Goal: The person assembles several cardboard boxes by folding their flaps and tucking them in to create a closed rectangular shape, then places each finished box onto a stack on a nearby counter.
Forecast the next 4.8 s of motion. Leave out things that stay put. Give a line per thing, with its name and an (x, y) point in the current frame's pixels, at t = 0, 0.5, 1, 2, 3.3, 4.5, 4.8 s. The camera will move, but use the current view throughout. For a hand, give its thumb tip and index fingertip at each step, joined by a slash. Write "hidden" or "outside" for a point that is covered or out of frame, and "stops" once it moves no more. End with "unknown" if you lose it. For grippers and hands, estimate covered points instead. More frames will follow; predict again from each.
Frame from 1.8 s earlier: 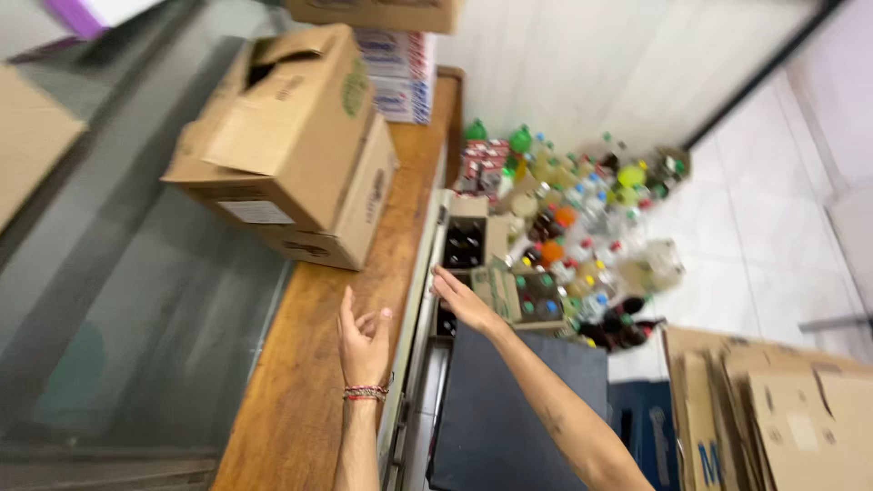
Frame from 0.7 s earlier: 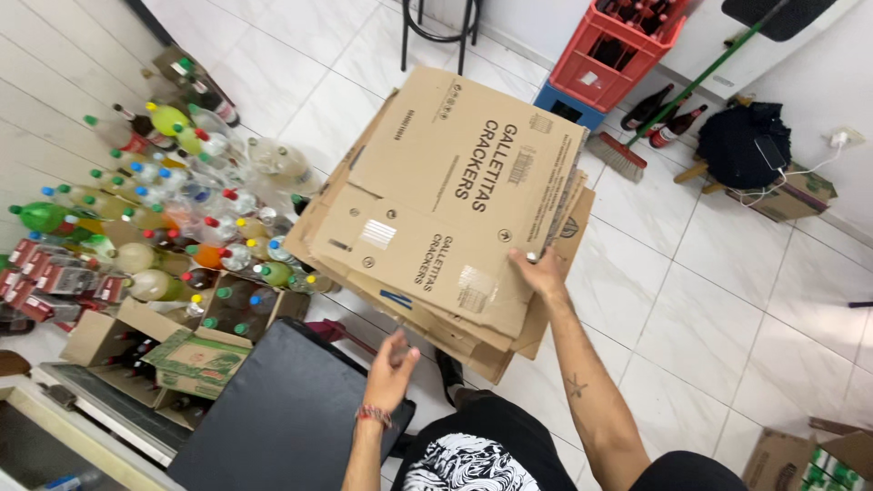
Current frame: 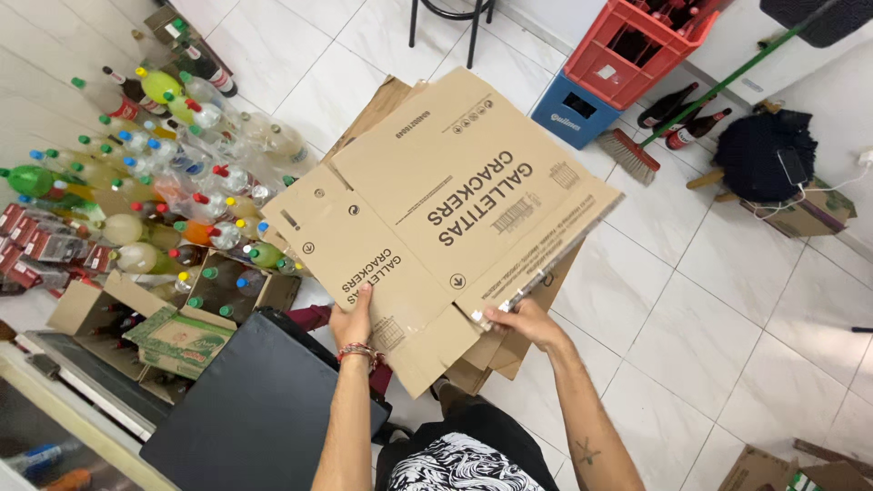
Galletitas Crackers cardboard box: (443, 225) (330, 284) (267, 321) (172, 472) outside (222, 485) outside
left hand: (370, 279)/(357, 296) (253, 376)/(236, 373) (197, 441)/(179, 443) outside outside outside outside
right hand: (482, 305)/(492, 312) (506, 257)/(496, 252) (418, 219)/(432, 220) (298, 382)/(288, 351) outside/(148, 469) (268, 481)/(244, 437) (266, 482)/(241, 478)

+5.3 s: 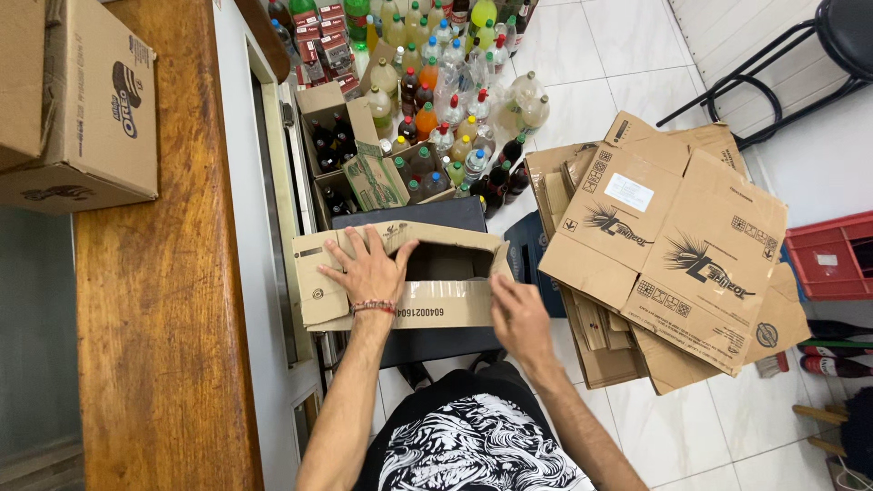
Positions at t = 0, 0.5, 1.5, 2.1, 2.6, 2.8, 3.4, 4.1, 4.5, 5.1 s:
Galletitas Crackers cardboard box: (405, 277) (420, 279) (418, 278) (415, 291) (451, 310) (453, 283) (434, 248) (435, 263) (426, 259) (421, 256)
left hand: (419, 242)/(371, 227) (398, 266)/(371, 247) (347, 245)/(312, 219) (268, 250)/(294, 251) (324, 289)/(339, 296) (283, 265)/(316, 260) (329, 274)/(316, 279) (339, 287)/(315, 261) (430, 265)/(372, 228) (432, 227)/(382, 216)
right hand: (496, 298)/(492, 278) (413, 296)/(411, 277) (446, 282)/(457, 265) (533, 237)/(505, 252) (540, 236)/(509, 252) (556, 227)/(522, 240) (549, 240)/(543, 226) (528, 252)/(506, 232) (506, 255)/(499, 228) (513, 259)/(511, 242)

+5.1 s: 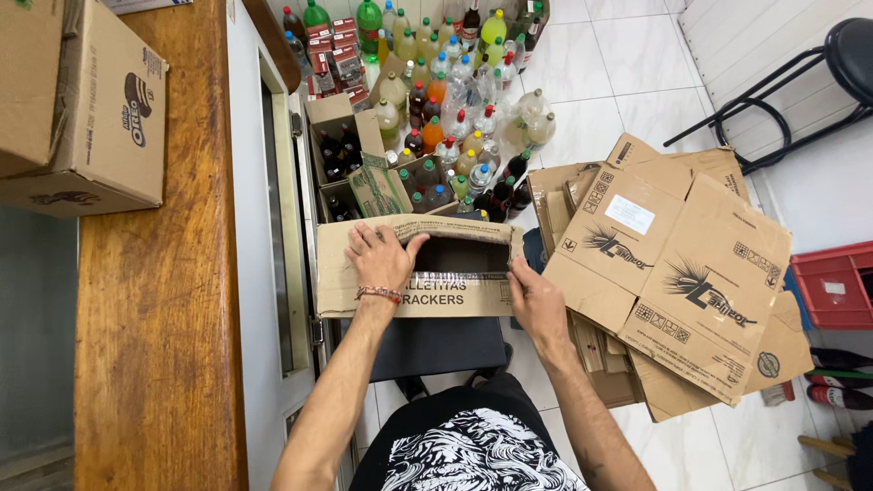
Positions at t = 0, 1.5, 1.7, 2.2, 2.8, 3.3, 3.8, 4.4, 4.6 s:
Galletitas Crackers cardboard box: (417, 267) (436, 286) (430, 270) (441, 279) (330, 284) (152, 394) (118, 344) (108, 311) (115, 293)
left hand: (430, 238)/(381, 226) (363, 281)/(385, 243) (366, 257)/(367, 230) (354, 265)/(335, 251) outside outside (232, 468)/outside (133, 453)/(86, 457) (132, 456)/(89, 459)
right hand: (509, 274)/(508, 257) (389, 299)/(405, 293) (435, 289)/(441, 264) (521, 245)/(522, 260) (473, 259)/(454, 224) (274, 299)/(241, 262) (195, 245)/(197, 203) (175, 256)/(211, 210) (182, 250)/(216, 210)

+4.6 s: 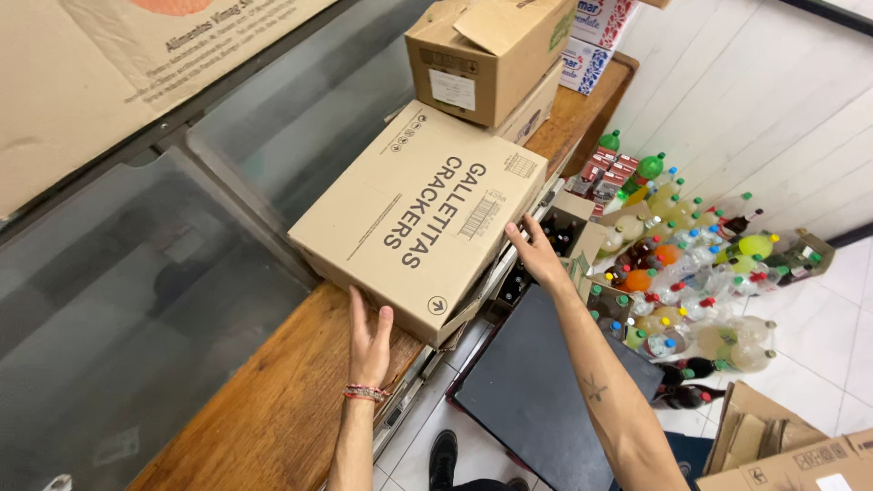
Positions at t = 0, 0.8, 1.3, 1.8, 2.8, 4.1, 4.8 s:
brown cardboard box with black wheat logo and white label: (805, 471) (805, 471) (805, 471) outside (661, 391) (680, 358) (672, 356)
left hand: (388, 307)/(353, 286) (585, 450)/(579, 455) outside/(729, 484) (738, 482)/(712, 453) (489, 449)/(512, 380) (543, 321)/(524, 303) (543, 327)/(532, 317)
right hand: (507, 220)/(526, 212) outside outside outside (705, 413)/(732, 431) (756, 416)/(745, 381) (701, 366)/(719, 334)

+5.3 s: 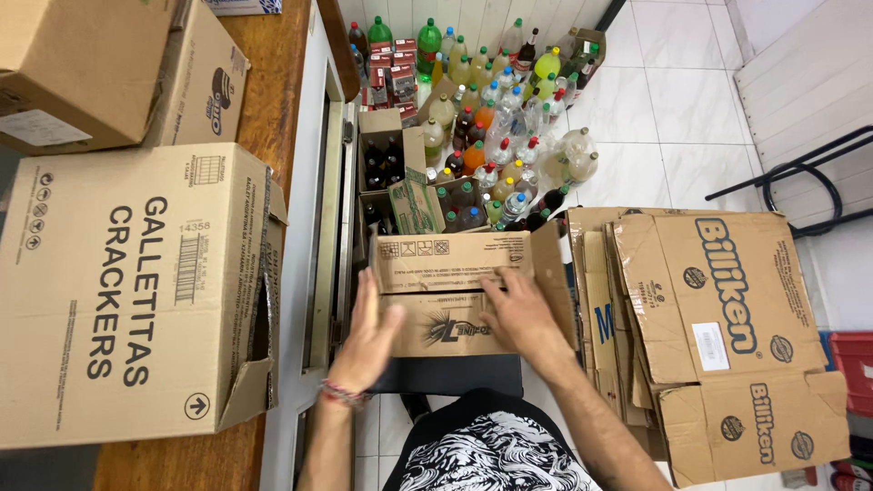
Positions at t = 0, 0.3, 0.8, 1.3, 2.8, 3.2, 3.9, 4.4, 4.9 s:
brown cardboard box with black wheat logo and white label: (461, 293) (455, 291) (448, 292) (453, 284) (468, 315) (468, 314) (461, 271) (460, 280) (461, 290)
left hand: (397, 297)/(375, 274) (473, 299)/(427, 252) (482, 276)/(444, 239) (465, 223)/(435, 223) (447, 260)/(442, 242) (431, 333)/(379, 279) (348, 261)/(377, 258) (420, 346)/(381, 289) (407, 335)/(378, 323)
right hand: (479, 327)/(481, 282) (482, 329)/(475, 294) (522, 306)/(519, 267) (501, 323)/(487, 306) (440, 340)/(462, 304) (547, 261)/(520, 281) (550, 251)/(526, 263) (531, 286)/(528, 275) (542, 268)/(530, 228)

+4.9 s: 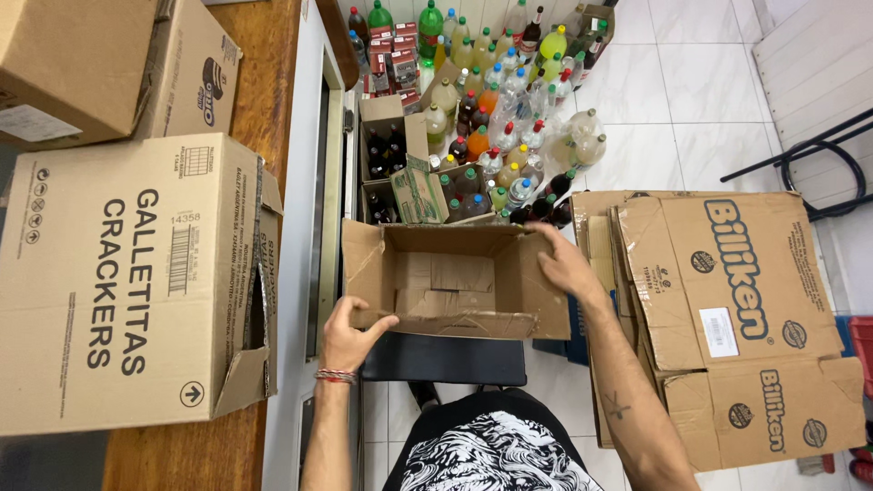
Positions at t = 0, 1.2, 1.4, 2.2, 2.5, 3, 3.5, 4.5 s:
brown cardboard box with black wheat logo and white label: (456, 280) (450, 283) (453, 281) (467, 303) (474, 310) (475, 314) (465, 315) (498, 246)
left hand: (404, 325)/(376, 314) (478, 260)/(458, 244) (480, 235)/(458, 241) (462, 292)/(454, 276) (451, 273)/(441, 276) (438, 268)/(435, 275) (434, 273)/(387, 247) (460, 339)/(403, 289)
right hand: (540, 256)/(527, 215) (517, 305)/(513, 275) (516, 309)/(510, 276) (461, 309)/(451, 298) (465, 316)/(483, 331) (476, 325)/(507, 347) (494, 328)/(507, 307) (544, 280)/(562, 251)

